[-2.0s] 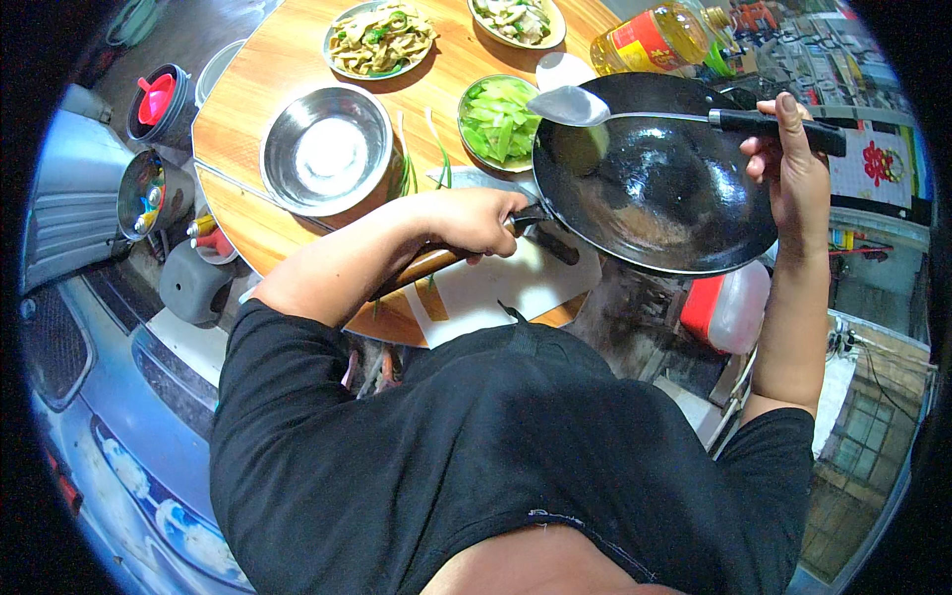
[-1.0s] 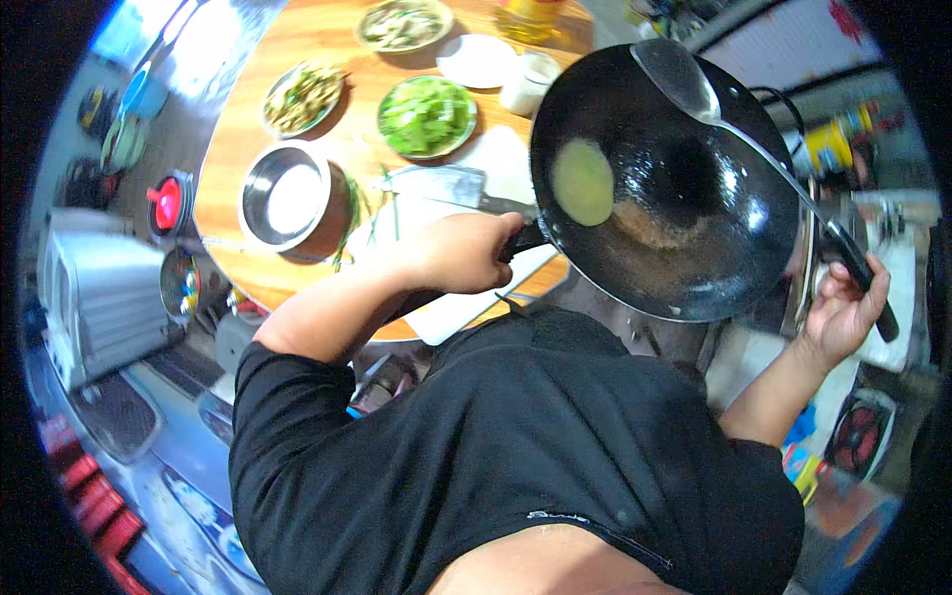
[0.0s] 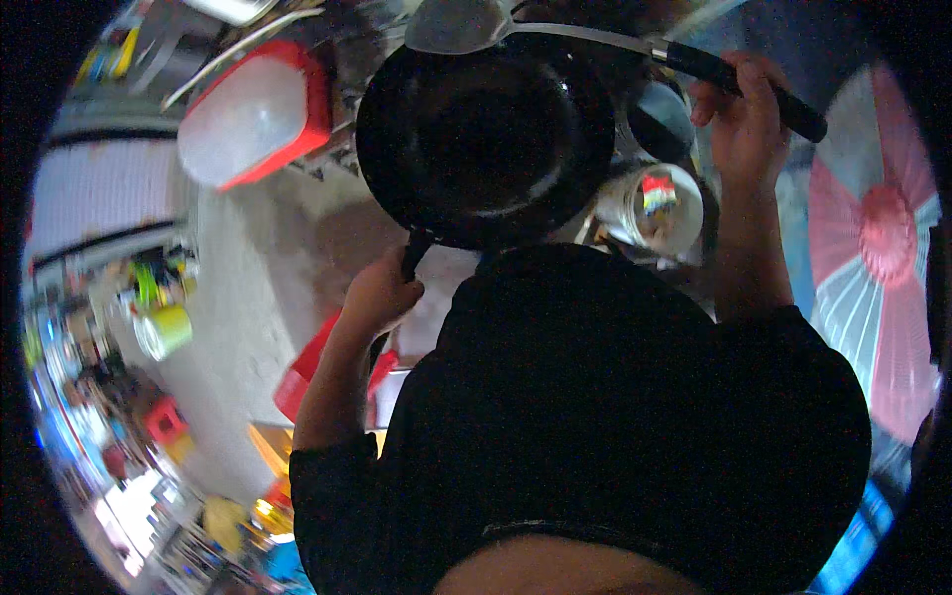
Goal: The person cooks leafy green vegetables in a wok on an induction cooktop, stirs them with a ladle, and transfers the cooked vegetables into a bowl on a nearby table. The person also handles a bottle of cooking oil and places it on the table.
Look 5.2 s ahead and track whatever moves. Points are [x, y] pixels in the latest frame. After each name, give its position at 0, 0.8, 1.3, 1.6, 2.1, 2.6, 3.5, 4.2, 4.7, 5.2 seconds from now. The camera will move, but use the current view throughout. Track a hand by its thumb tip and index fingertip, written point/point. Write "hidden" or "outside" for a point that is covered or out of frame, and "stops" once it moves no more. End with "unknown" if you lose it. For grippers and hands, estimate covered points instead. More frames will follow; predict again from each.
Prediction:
black wok with wooden handle: [485, 137] [708, 224] [709, 216] [636, 181] [469, 55] outside outside outside stops
metal spatula with black handle: [610, 40] [784, 239] [775, 243] [747, 197] [625, 66] outside outside outside stops
left hand: [414, 284]/[408, 260] [615, 241]/[617, 241] [648, 248]/[642, 250] [534, 228]/[531, 225] [346, 233]/[352, 209] [293, 60]/[292, 45] outside outside [275, 100]/[231, 101] [269, 272]/[254, 296]
right hand: [748, 69]/[724, 53] [828, 337]/[819, 326] [817, 338]/[804, 333] [804, 278]/[796, 267] [769, 152]/[757, 142] outside outside outside [333, 15]/[327, 24] [219, 176]/[236, 177]

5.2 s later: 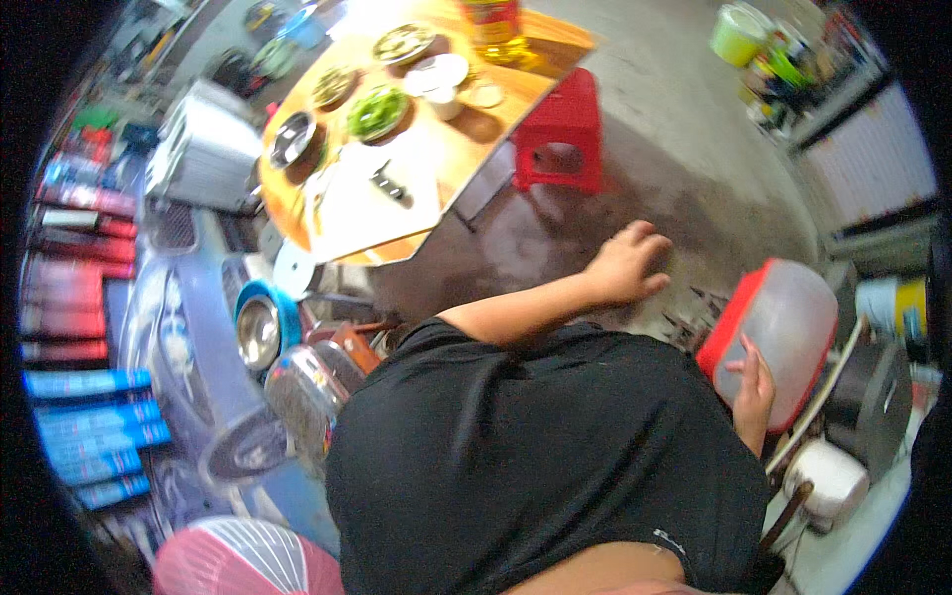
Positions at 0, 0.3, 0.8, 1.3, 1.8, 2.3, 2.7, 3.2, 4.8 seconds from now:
left hand: [665, 284]/[668, 244] [680, 278]/[692, 245] [735, 368]/[759, 358] [704, 444]/[732, 441] [694, 444]/[722, 438] [680, 376]/[688, 368] [664, 379]/[665, 364] [582, 287]/[580, 270] [438, 152]/[431, 154]
right hand: [752, 355]/[740, 347] [751, 360]/[744, 351] [686, 504]/[699, 512] [644, 562]/[663, 575] [711, 512]/[734, 517] [687, 476]/[689, 472] [666, 462]/[663, 460] [711, 315]/[709, 325] outside

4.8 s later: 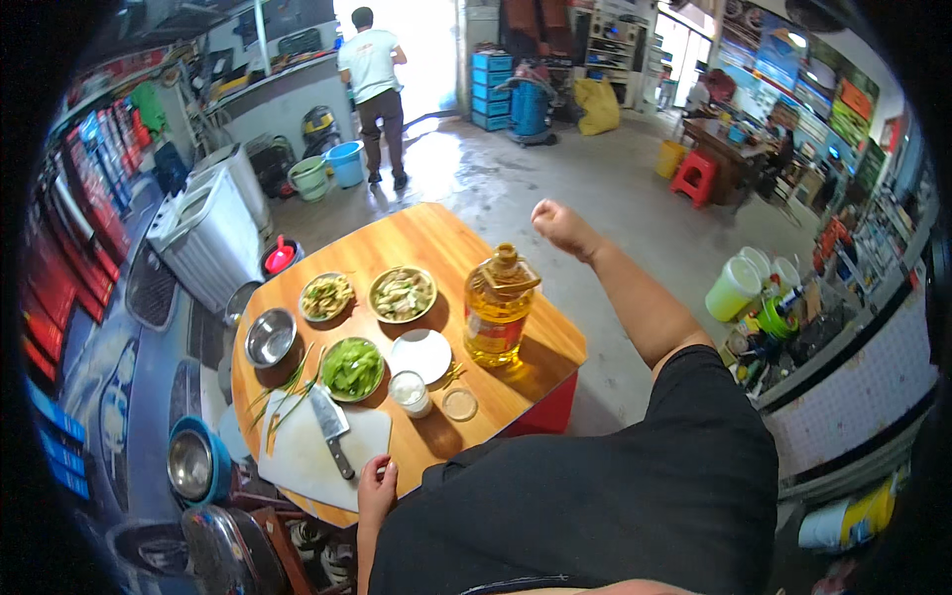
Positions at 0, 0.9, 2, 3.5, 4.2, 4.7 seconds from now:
large bottle of yellow cooking oil: [498, 309] [497, 310] [597, 566] outside outside outside
left hand: [393, 465]/[387, 458] [399, 487]/[398, 482] [569, 550]/[572, 570] outside outside outside
right hand: [531, 227]/[526, 224] [509, 251]/[515, 254] outside unknown

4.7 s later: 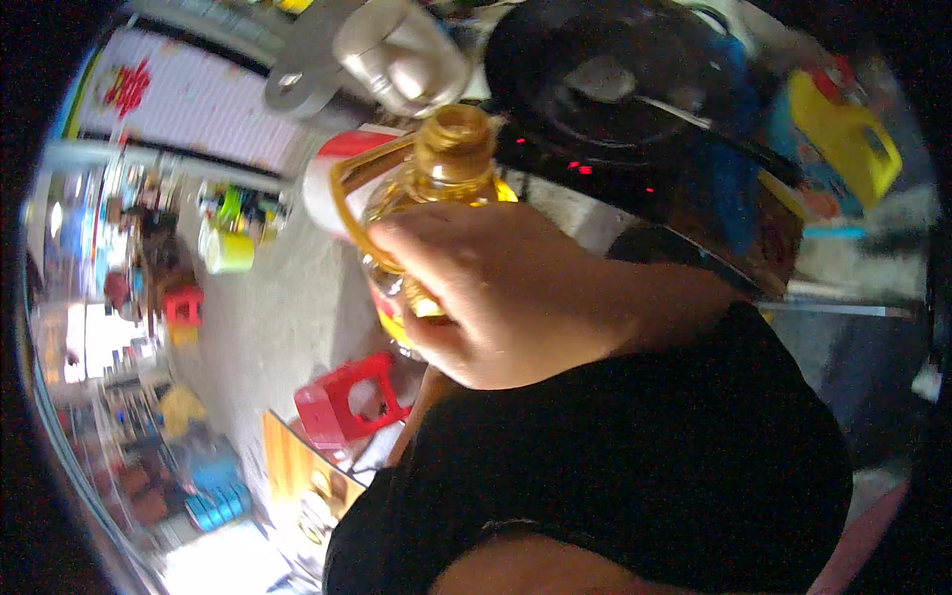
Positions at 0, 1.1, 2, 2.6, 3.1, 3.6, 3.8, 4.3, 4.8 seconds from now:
large bottle of yellow cooking oil: [434, 238] [272, 503] [247, 489] [255, 481] [257, 477] [259, 475] [258, 477] [261, 472] [242, 430]
left hand: [415, 285]/[459, 269] [350, 483]/[353, 454] [365, 503]/[380, 505] [341, 509]/[347, 508] [344, 508]/[352, 507] [343, 506]/[350, 505] [348, 508]/[355, 506] [343, 507]/[351, 508] [350, 502]/[360, 501]
right hand: [413, 303]/[409, 267] [212, 481]/[222, 487] [228, 487]/[231, 486] [229, 488]/[231, 482] [223, 476]/[224, 479] [225, 482]/[224, 473] [225, 484]/[223, 473] [222, 476]/[227, 474] [193, 415]/[203, 418]

